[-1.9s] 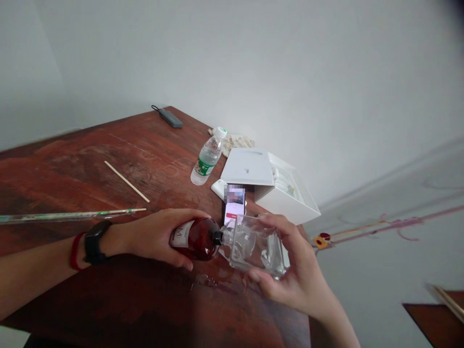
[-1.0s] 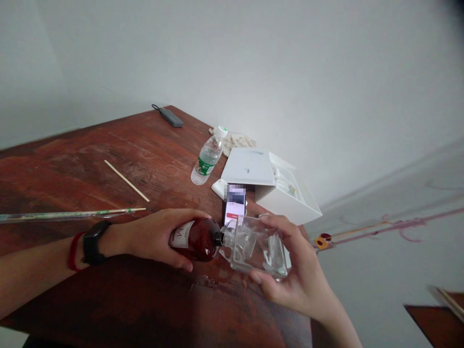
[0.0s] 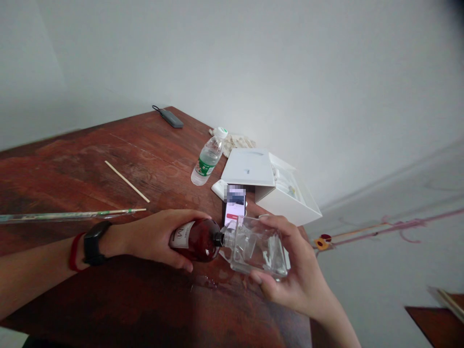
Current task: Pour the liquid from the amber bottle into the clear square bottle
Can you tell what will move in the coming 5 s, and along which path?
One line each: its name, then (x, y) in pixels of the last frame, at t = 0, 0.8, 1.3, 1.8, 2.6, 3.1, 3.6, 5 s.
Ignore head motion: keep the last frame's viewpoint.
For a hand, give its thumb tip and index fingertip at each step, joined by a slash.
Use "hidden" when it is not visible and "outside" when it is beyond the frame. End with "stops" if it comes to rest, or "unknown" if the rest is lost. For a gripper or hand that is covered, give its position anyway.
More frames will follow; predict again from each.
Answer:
amber bottle: (196, 240) (196, 240) (194, 238) (196, 246) (199, 273) (198, 266) stops
clear square bottle: (257, 248) (257, 247) (254, 243) (260, 253) (274, 304) (266, 291) (265, 287) (267, 294)
left hand: (192, 277)/(212, 221) (193, 276)/(212, 222) (191, 275)/(210, 222) (189, 290)/(213, 228) (187, 332)/(222, 259) (190, 320)/(216, 246) (193, 326)/(216, 246) (191, 320)/(216, 246)
right hand: (252, 266)/(259, 224) (253, 266)/(260, 224) (248, 264)/(256, 220) (252, 279)/(260, 227) (264, 331)/(277, 265) (255, 326)/(269, 255) (251, 325)/(261, 252) (251, 332)/(260, 256)

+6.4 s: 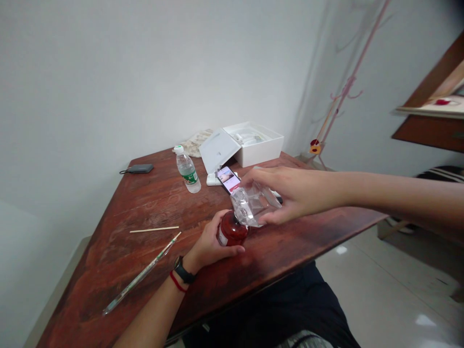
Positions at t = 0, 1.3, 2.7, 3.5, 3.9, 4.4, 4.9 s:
clear square bottle: (254, 204) (250, 205) (241, 209) (234, 212) (230, 215) stops
left hand: (247, 253)/(234, 213) (246, 254)/(233, 212) (243, 258)/(233, 213) (241, 261)/(231, 215) (240, 263)/(232, 216) stops
right hand: (257, 222)/(238, 191) (254, 223)/(231, 194) (247, 226)/(226, 202) (241, 231)/(218, 206) (236, 234)/(215, 207) stops

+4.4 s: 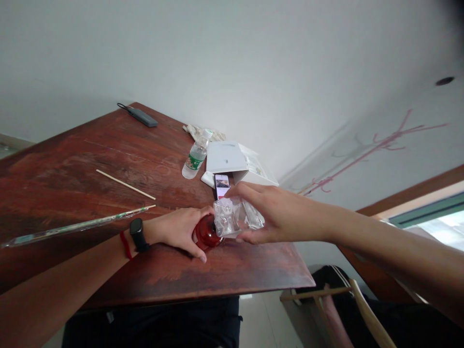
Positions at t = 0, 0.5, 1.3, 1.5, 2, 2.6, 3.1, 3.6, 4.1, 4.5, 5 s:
amber bottle: (207, 233) (206, 233) (206, 232) (207, 233) (208, 233) (208, 231) (213, 229) (217, 228) (213, 229) stops
clear square bottle: (237, 217) (235, 217) (235, 217) (238, 217) (245, 223) (242, 225) (237, 204) (230, 202) (230, 201) (226, 201) (220, 201)
left hand: (203, 265)/(217, 217) (203, 266)/(218, 216) (204, 266)/(218, 220) (204, 266)/(217, 217) (204, 266)/(215, 222) (202, 267)/(214, 220) (214, 267)/(216, 228) (211, 263)/(222, 219) (201, 263)/(217, 221) (195, 253)/(205, 222) (197, 210)/(191, 210)
right hand: (239, 235)/(225, 203) (238, 235)/(225, 203) (237, 238)/(223, 205) (238, 238)/(225, 202) (242, 243)/(240, 205) (243, 241)/(244, 204) (245, 209)/(236, 192) (232, 212)/(230, 196) (226, 218)/(228, 199) (221, 217)/(226, 198) (216, 217)/(221, 197)

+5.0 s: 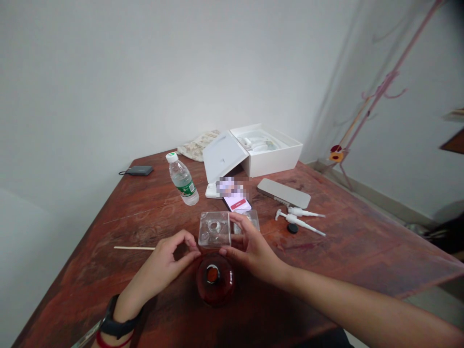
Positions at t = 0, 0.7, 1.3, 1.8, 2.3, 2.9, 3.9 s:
clear square bottle: (215, 231) (212, 236) (208, 234) (197, 226) (200, 229) stops
left hand: (199, 250)/(194, 253) (204, 251)/(194, 218) (201, 248)/(189, 217) (194, 235)/(181, 213) (197, 237)/(185, 215) (197, 238)/(188, 216) (193, 247)/(197, 251)
right hand: (219, 253)/(222, 218) (219, 257)/(218, 216) (220, 256)/(217, 214) (224, 245)/(216, 236) (223, 246)/(217, 241) (224, 244)/(223, 247) (229, 241)/(219, 255)

